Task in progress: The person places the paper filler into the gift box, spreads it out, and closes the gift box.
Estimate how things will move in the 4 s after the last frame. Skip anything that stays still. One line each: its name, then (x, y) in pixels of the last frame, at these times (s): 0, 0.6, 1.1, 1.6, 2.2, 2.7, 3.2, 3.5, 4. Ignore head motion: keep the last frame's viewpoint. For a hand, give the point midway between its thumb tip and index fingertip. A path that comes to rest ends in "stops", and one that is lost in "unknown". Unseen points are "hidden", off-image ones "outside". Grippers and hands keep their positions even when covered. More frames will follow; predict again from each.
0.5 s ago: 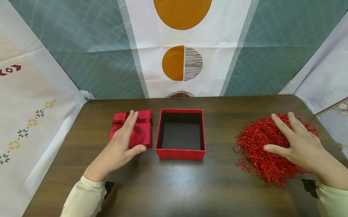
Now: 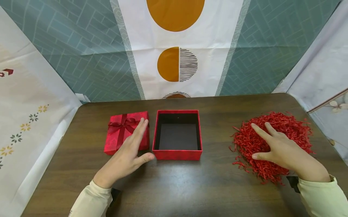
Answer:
red shredded paper filler: (270, 145) (272, 144) (269, 145) (270, 144) (272, 144) (273, 139) (273, 133) (272, 131) (271, 124)
left hand: (150, 138) (157, 144) (157, 141) stops
right hand: (250, 139) (247, 146) (252, 141) (259, 135) (269, 129) (275, 123) (278, 116) (279, 112) (278, 105)

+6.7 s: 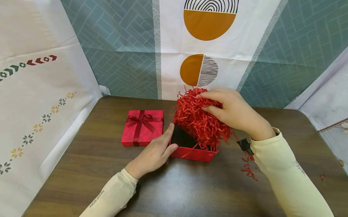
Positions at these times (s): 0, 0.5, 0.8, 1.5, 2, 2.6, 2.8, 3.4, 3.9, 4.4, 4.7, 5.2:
red shredded paper filler: (200, 118) (195, 126) (189, 129) (187, 134) (187, 135) (187, 135) (187, 135) (194, 134) (194, 134) (194, 134) (195, 134) (191, 134)
right hand: (199, 103) (192, 117) (184, 131) (186, 138) (187, 135) (186, 139) (185, 136) (191, 115) (215, 110) (217, 121) (212, 124) (188, 127)

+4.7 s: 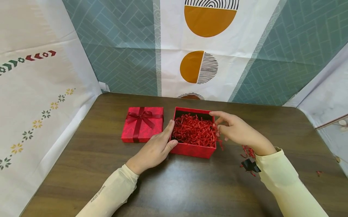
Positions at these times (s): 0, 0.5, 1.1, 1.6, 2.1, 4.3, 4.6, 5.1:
left hand: (174, 132) (174, 131) (174, 131) (175, 134) (174, 135) (180, 127) stops
right hand: (212, 121) (188, 124) (184, 127) (193, 122) (194, 143) (316, 160) (288, 153) (247, 138)

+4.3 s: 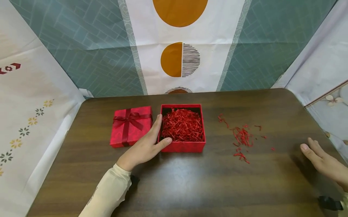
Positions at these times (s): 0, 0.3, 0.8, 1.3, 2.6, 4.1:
small clump of red paper scraps: (241, 137) (241, 137) (235, 136) (234, 136) hidden (233, 142)
right hand: (304, 142) (276, 138) (234, 129) (248, 127) unknown

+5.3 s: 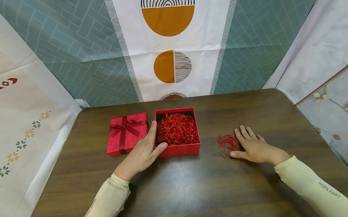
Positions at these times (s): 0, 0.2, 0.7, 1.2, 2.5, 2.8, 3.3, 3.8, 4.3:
small clump of red paper scraps: (228, 143) (229, 144) (229, 145) (229, 146) (220, 148) (219, 151) (225, 143) (235, 121) (195, 112)
right hand: (232, 140) (236, 141) (235, 146) (233, 144) (219, 148) (222, 151) (229, 144) (230, 119) (190, 110)

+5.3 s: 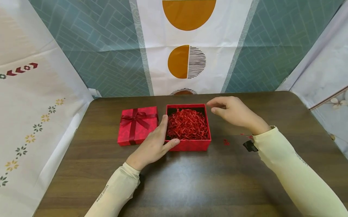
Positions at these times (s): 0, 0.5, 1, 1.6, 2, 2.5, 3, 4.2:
right hand: (208, 108) (224, 142) (227, 146) (206, 112) (201, 105) (206, 105) (234, 114) (253, 148)

